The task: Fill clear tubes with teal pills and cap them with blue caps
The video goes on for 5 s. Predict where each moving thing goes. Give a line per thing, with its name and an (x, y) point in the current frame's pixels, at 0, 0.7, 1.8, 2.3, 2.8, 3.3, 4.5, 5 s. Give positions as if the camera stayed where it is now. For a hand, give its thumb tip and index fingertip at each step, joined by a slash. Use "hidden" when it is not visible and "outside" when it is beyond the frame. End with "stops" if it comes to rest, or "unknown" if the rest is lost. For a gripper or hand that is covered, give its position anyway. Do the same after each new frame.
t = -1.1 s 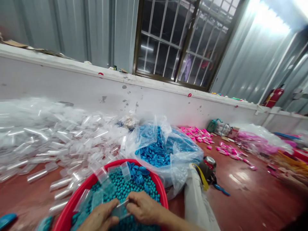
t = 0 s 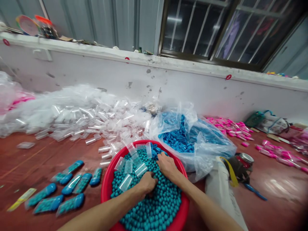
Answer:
clear plastic tube: hidden (142, 177) (143, 184) (144, 185) (145, 184) (145, 184) (145, 182) (143, 186)
left hand: (159, 181)/(157, 180) (147, 178)/(146, 178) (145, 184)/(144, 179) (147, 183)/(147, 172) (146, 182)/(147, 173) (146, 179)/(147, 171) (144, 180)/(144, 167) (144, 182)/(145, 178)
right hand: (158, 162)/(157, 161) (161, 175)/(155, 173) (150, 174)/(146, 174) (151, 175)/(149, 175) (154, 180)/(150, 177) (155, 181)/(149, 180) (141, 197)/(143, 173) (136, 203)/(138, 175)

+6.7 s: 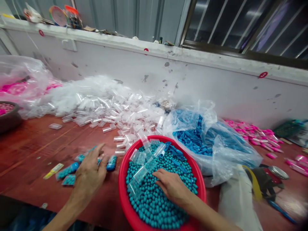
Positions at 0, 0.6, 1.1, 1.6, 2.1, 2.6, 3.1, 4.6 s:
clear plastic tube: (132, 172) (96, 163) stops
blue cap: (135, 165) (100, 157) stops
clear plastic tube: (140, 175) (146, 162) (155, 171) (164, 179) (162, 175) (160, 173) (161, 178) (158, 176)
blue cap: hidden hidden hidden hidden (168, 164) (166, 166) (165, 169) (160, 171)
left hand: (111, 156)/(109, 145) (143, 168)/(144, 160) (159, 178)/(160, 171) (157, 173)/(159, 171) (168, 195)/(169, 195) (166, 175)/(165, 177) (167, 174)/(167, 177) (161, 172)/(158, 165)
right hand: (158, 181)/(151, 176) (151, 166)/(150, 167) (169, 174)/(170, 175) (173, 169)/(171, 167) (171, 164)/(171, 168) (170, 170)/(168, 175) (167, 169)/(166, 173) (159, 185)/(158, 165)

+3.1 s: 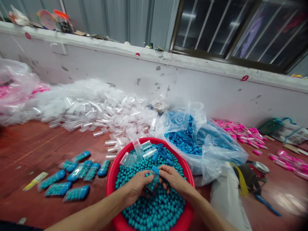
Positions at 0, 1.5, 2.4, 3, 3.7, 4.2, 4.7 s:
clear plastic tube: (152, 180) (148, 179) (106, 190) (72, 198) stops
blue cap: (155, 171) (150, 173) (113, 187) (80, 199) stops
clear plastic tube: hidden hidden (149, 179) hidden hidden hidden (156, 175)
left hand: (157, 176)/(158, 179) (150, 174)/(149, 167) unknown
right hand: (157, 171)/(157, 175) (148, 187)/(148, 168) (158, 175)/(157, 164) (171, 158)/(170, 157) (168, 161)/(167, 162) (166, 166)/(164, 170) (169, 170)/(162, 163)

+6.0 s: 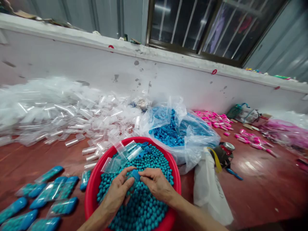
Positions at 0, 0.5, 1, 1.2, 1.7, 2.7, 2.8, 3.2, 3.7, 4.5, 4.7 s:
clear plastic tube: (132, 182) (132, 183) (133, 179) (134, 181) (65, 184) (49, 192) stops
blue cap: (135, 175) (136, 176) (136, 172) (136, 173) (75, 174) (39, 202) stops
clear plastic tube: (110, 202) (110, 202) (110, 202) (110, 202) (110, 202) hidden hidden hidden (134, 188) (132, 189) (132, 191)
left hand: (138, 175)/(137, 169) (135, 177)/(136, 170) (135, 176)/(137, 166) (135, 175)/(137, 173) (73, 178)/(73, 166) (133, 195)/(133, 194) (142, 197)/(141, 195) (156, 179)/(153, 178) (139, 185)/(139, 181) (139, 182)/(137, 185) (138, 183)/(136, 185)
right hand: (142, 179)/(137, 185) (142, 175)/(140, 161) (126, 198)/(133, 165) (122, 201)/(130, 171) (129, 188)/(124, 176) (164, 171)/(162, 173) (168, 174)/(167, 176) (165, 173)/(162, 174) (162, 175)/(157, 173) (154, 183)/(156, 187) (158, 187)/(157, 190)

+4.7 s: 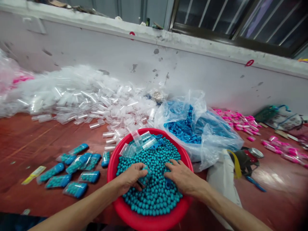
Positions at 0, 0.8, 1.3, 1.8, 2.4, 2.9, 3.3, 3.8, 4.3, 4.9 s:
clear plastic tube: (145, 176) (146, 172) (144, 173) (145, 171) (145, 171) (119, 165) (68, 165) stops
blue cap: (169, 183) (150, 165) (146, 168) (147, 166) (146, 166) (125, 161) (70, 171) stops
clear plastic tube: hidden (124, 150) (124, 150) (124, 150) (124, 150) (124, 150) (124, 150) (146, 161) (147, 164) (148, 166)
left hand: (151, 171)/(148, 172) (151, 171)/(150, 166) (146, 168)/(147, 164) (148, 167)/(148, 162) (150, 167)/(150, 166) (123, 164)/(126, 157) (115, 155)/(121, 146) (140, 166)/(147, 158) (160, 165)/(160, 164) (154, 164)/(152, 160)
right hand: (169, 178)/(168, 180) (154, 169)/(152, 178) (151, 172)/(148, 180) (150, 164)/(149, 155) (141, 192)/(144, 160) (143, 186)/(144, 161) (126, 162)/(127, 145) (148, 166)/(146, 165) (163, 149)/(162, 149) (165, 159)/(162, 157)

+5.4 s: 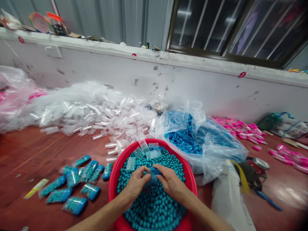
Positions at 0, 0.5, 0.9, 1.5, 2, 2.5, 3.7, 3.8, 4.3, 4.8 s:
clear plastic tube: (150, 179) (149, 180) (149, 181) (149, 183) (147, 183) (148, 182) (89, 169) stops
blue cap: (154, 171) (154, 178) (154, 179) (152, 177) (150, 178) (150, 176) (94, 163) stops
blue cap: hidden (157, 170) (155, 171) (158, 170) (158, 175) hidden hidden hidden (156, 178) (155, 176)
left hand: (154, 173)/(151, 174) (153, 176)/(150, 176) (152, 177)/(151, 171) (153, 179)/(153, 170) (150, 177)/(150, 174) (151, 179)/(151, 170) (124, 163)/(125, 160) (133, 165)/(136, 159) (133, 168)/(136, 170) (153, 180)/(151, 178)
right hand: (158, 176)/(152, 168) (158, 174)/(153, 167) (158, 174)/(155, 176) (156, 176)/(159, 184) (157, 175)/(156, 170) unknown

